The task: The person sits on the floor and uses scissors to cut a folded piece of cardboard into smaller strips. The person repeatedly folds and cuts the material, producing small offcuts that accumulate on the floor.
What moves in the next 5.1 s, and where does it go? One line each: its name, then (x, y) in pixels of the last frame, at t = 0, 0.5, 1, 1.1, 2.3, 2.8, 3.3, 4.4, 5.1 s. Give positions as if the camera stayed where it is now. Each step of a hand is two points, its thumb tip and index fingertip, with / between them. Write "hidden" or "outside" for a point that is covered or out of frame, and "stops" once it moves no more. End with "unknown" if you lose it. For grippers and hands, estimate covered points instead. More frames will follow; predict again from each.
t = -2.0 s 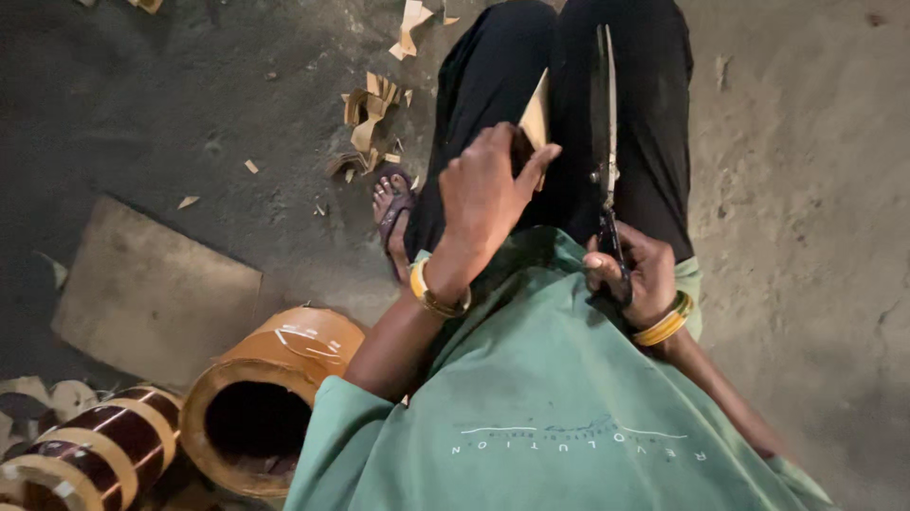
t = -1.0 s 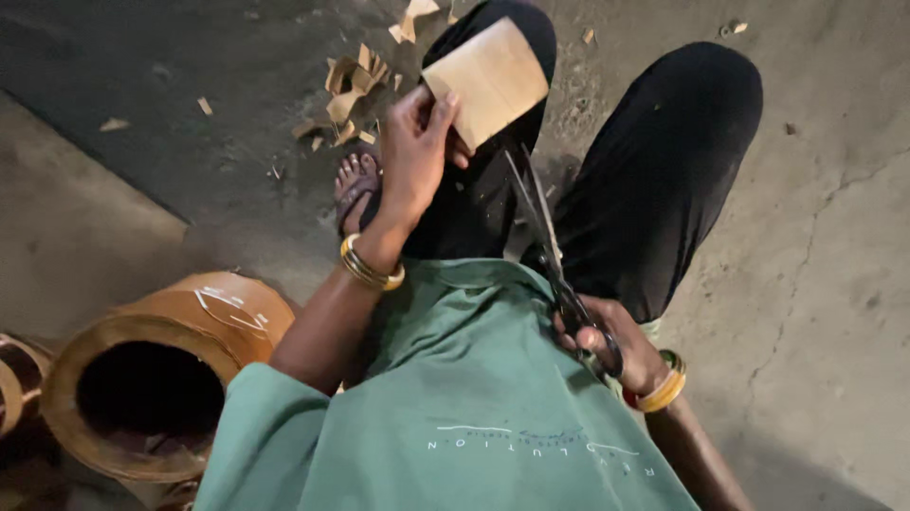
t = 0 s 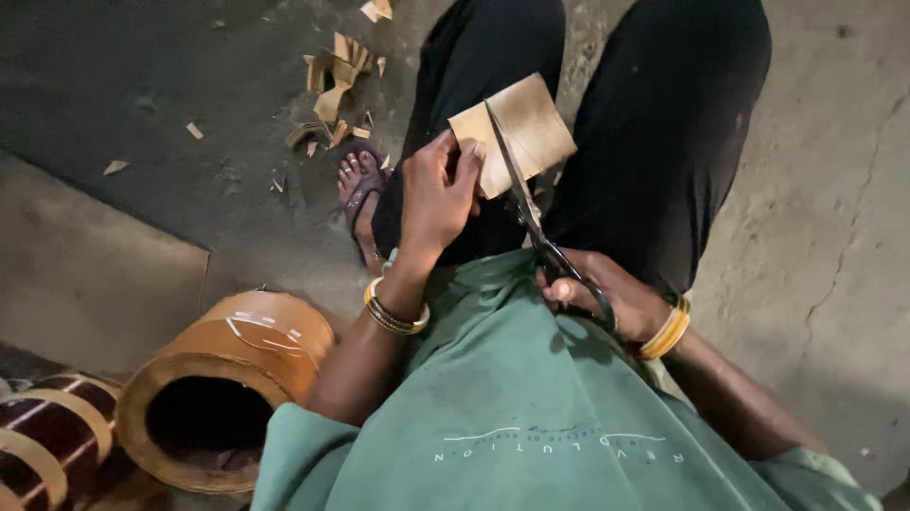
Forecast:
large black-handled scissors: (530, 219) (517, 195) (507, 190) (501, 189) (479, 173) (480, 175) (482, 177) (486, 158) (482, 163)
wide folded cardboard piece: (513, 135) (507, 110) (503, 109) (499, 108) (478, 102) (484, 114) (487, 119) (496, 124) (495, 133)
left hand: (481, 145)/(485, 149) (470, 119)/(470, 111) (462, 110)/(464, 96) (457, 115)/(457, 106) (440, 109)/(439, 109) (445, 118)/(446, 118) (447, 99)/(438, 105) (455, 106)/(449, 108) (458, 113)/(455, 122)
right hand: (551, 291)/(549, 293) (517, 264)/(536, 277) (496, 263)/(524, 260) (492, 261)/(520, 261) (472, 243)/(491, 246) (467, 237)/(491, 243) (467, 247)/(492, 252) (467, 226)/(499, 237) (466, 229)/(492, 241)

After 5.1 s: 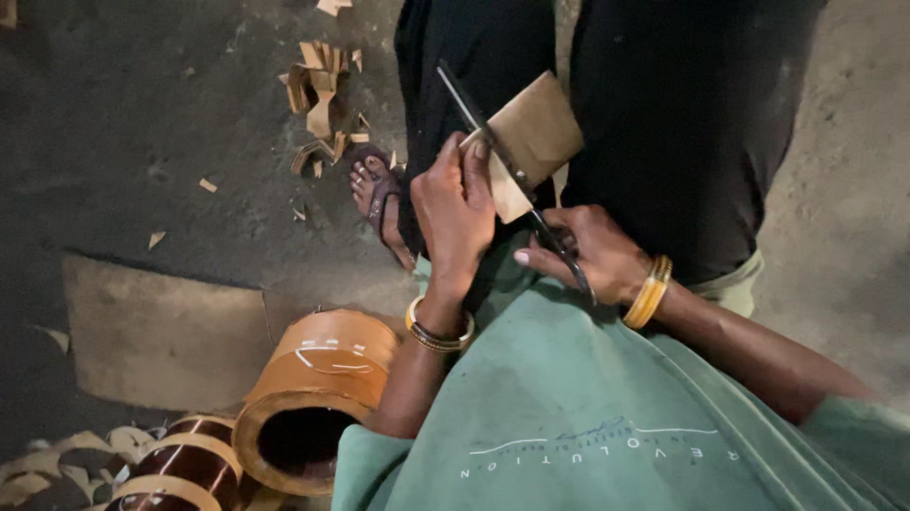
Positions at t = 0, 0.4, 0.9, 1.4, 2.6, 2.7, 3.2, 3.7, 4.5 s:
large black-handled scissors: (518, 177) (523, 182) (511, 160) (508, 199) (551, 232) (551, 232) (536, 211) (525, 192) (520, 188)
wide folded cardboard piece: (525, 143) (523, 143) (513, 131) (560, 120) stops
narrow folded cardboard strip: hidden hidden hidden (446, 230) (485, 197) (491, 197) (499, 199) (486, 180) (489, 185)
left hand: (479, 141)/(477, 148) (484, 147)/(484, 150) (477, 131)/(477, 154) (428, 195)/(430, 194) (471, 174)/(481, 187) (476, 178)/(479, 188) (485, 175)/(481, 193) (471, 153)/(468, 178) (475, 160)/(471, 173)
right hand: (519, 259)/(549, 258) (519, 264)/(546, 255) (519, 233)/(541, 246) (528, 287)/(557, 247) (591, 308)/(612, 299) (591, 310)/(610, 299) (562, 283)/(591, 286) (536, 267)/(573, 268) (534, 259)/(573, 260)

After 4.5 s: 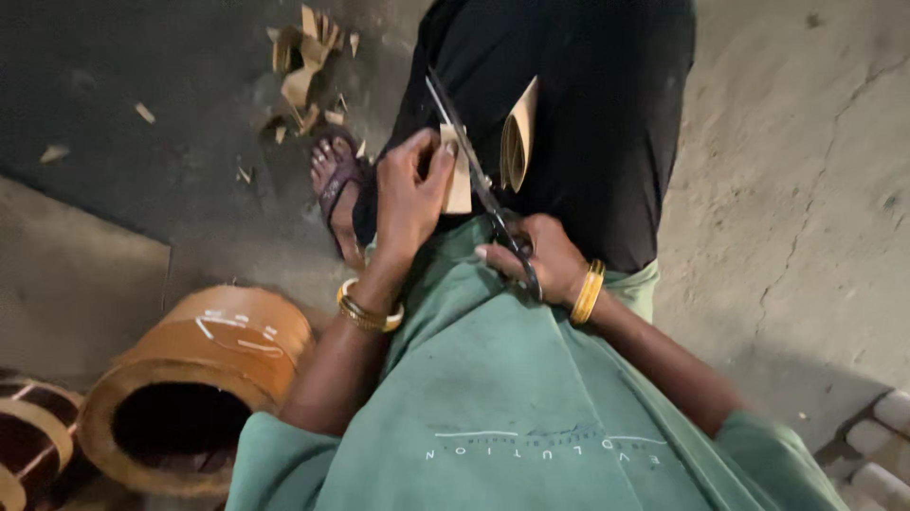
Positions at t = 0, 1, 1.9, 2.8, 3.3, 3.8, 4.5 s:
large black-handled scissors: (482, 185) (481, 182) (471, 176) (645, 180) (674, 183) (643, 235) (606, 234)
narrow folded cardboard strip: (456, 170) (460, 177) (440, 172) (542, 274) (555, 279) (556, 299) (532, 295)
left hand: (450, 142)/(442, 155) (449, 137)/(441, 152) (430, 131)/(429, 151) (529, 260)/(534, 253) (521, 274)/(553, 273) (560, 313)/(559, 286) (534, 289)/(519, 284)
right hand: (479, 252)/(512, 265) (472, 251)/(497, 258) (468, 249)/(499, 248) (568, 282)/(585, 265) (582, 281)/(603, 274) (573, 294)/(600, 282) (537, 297)/(561, 290)

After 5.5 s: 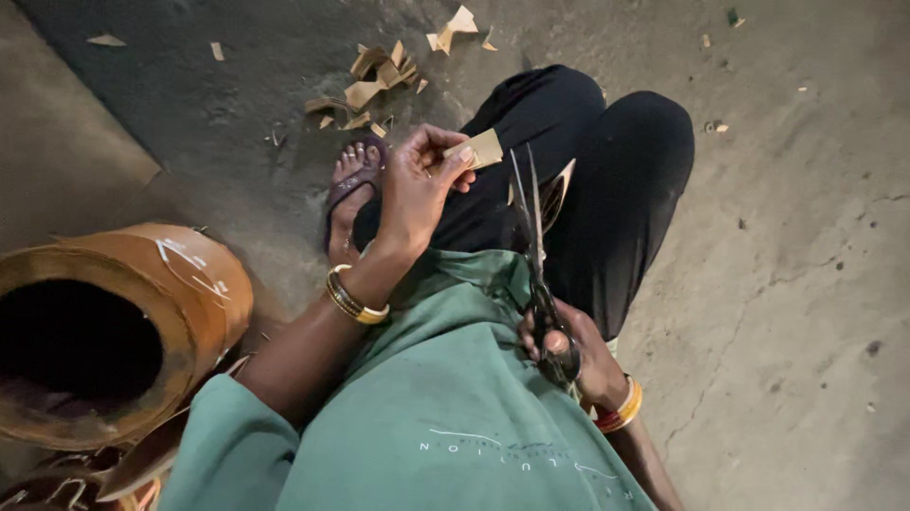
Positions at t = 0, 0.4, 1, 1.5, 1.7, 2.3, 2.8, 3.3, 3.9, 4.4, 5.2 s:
large black-handled scissors: (537, 261) (526, 250) (518, 246) (521, 243) (519, 237) (518, 224) (510, 215) (508, 218) (508, 242) (511, 228) (634, 219)
narrow folded cardboard strip: (476, 152) (497, 184) (492, 189) (503, 204) (503, 199) (501, 194) (496, 182) (498, 191) (500, 220) (483, 201) (505, 257)
left hand: (470, 148)/(467, 143) (499, 174)/(493, 175) (499, 177)/(498, 197) (502, 198)/(500, 206) (500, 190)/(503, 190) (498, 185)/(498, 190) (490, 175)/(490, 180) (493, 182)/(490, 192) (498, 212)/(493, 220) (487, 187)/(492, 207) (502, 243)/(521, 225)
right hand: (552, 339)/(530, 329) (537, 323)/(523, 323) (517, 308)/(521, 320) (519, 304)/(519, 317) (508, 296)/(515, 310) (501, 279)/(509, 284) (490, 270)/(499, 285) (488, 274)/(503, 289) (486, 297)/(508, 306) (493, 292)/(503, 293) (545, 272)/(579, 247)

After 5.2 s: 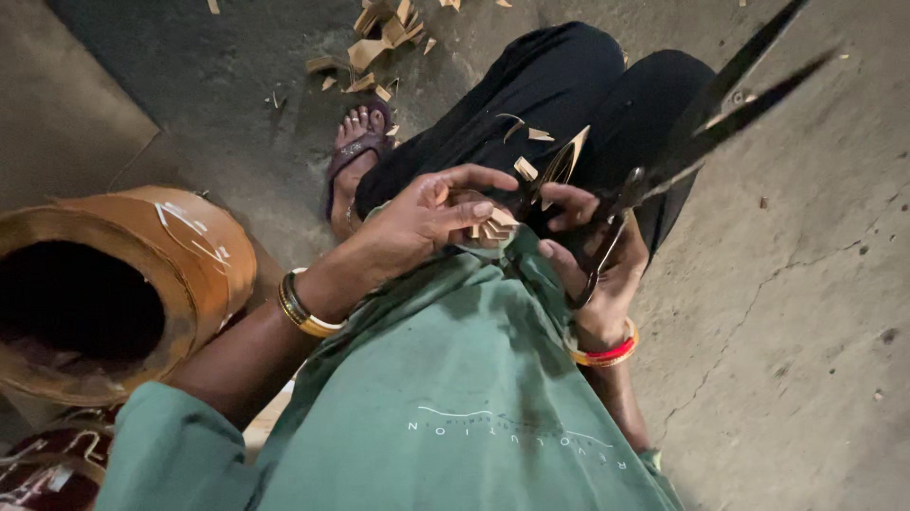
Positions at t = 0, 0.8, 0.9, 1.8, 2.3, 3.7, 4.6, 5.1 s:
large black-handled scissors: (638, 185) (628, 185) (630, 188) (589, 205) (555, 216) hidden hidden hidden
narrow folded cardboard strip: (495, 224) (512, 249) (511, 251) (518, 272) (504, 290) hidden (505, 82) (505, 102)
left hand: (491, 209)/(514, 190) (514, 228)/(527, 219) (514, 230)/(528, 221) (520, 252)/(529, 219) (514, 279)/(530, 235) (494, 188)/(497, 175) (510, 105)/(499, 91) (514, 114)/(503, 100)
right hand: (537, 241)/(576, 215) (543, 249)/(562, 222) (541, 251)/(563, 225) (531, 261)/(538, 238) (513, 278)/(518, 240) unknown

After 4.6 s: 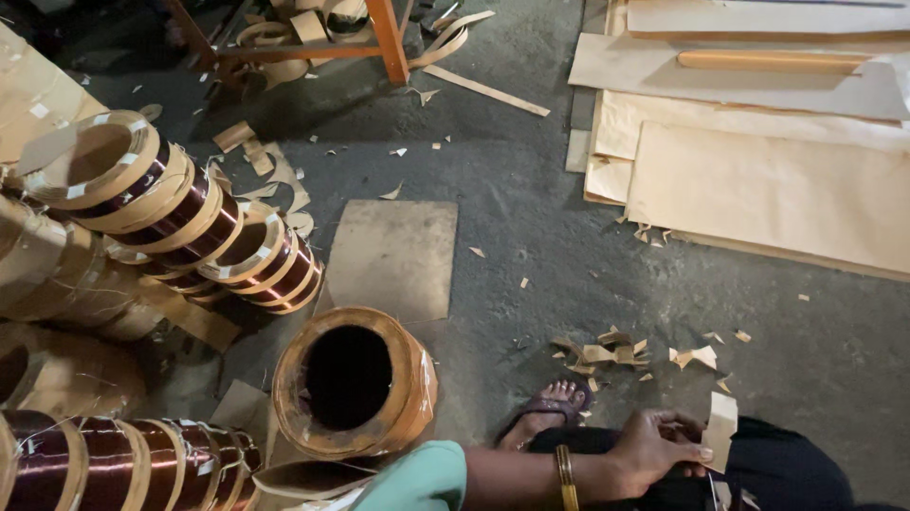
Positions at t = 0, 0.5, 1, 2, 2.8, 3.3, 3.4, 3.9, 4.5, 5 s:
narrow folded cardboard strip: (719, 431) (713, 447) (726, 476) (732, 478) (732, 458) (727, 458) (726, 450) (738, 461) (744, 466) (757, 462)
left hand: (719, 451)/(711, 436) (719, 461)/(710, 445) (720, 483)/(719, 458) (726, 489)/(721, 474) (738, 482)/(721, 477) (736, 484)/(728, 479) (733, 476)/(735, 467) (720, 486)/(708, 483) (729, 487)/(716, 489) (747, 481)/(735, 484)

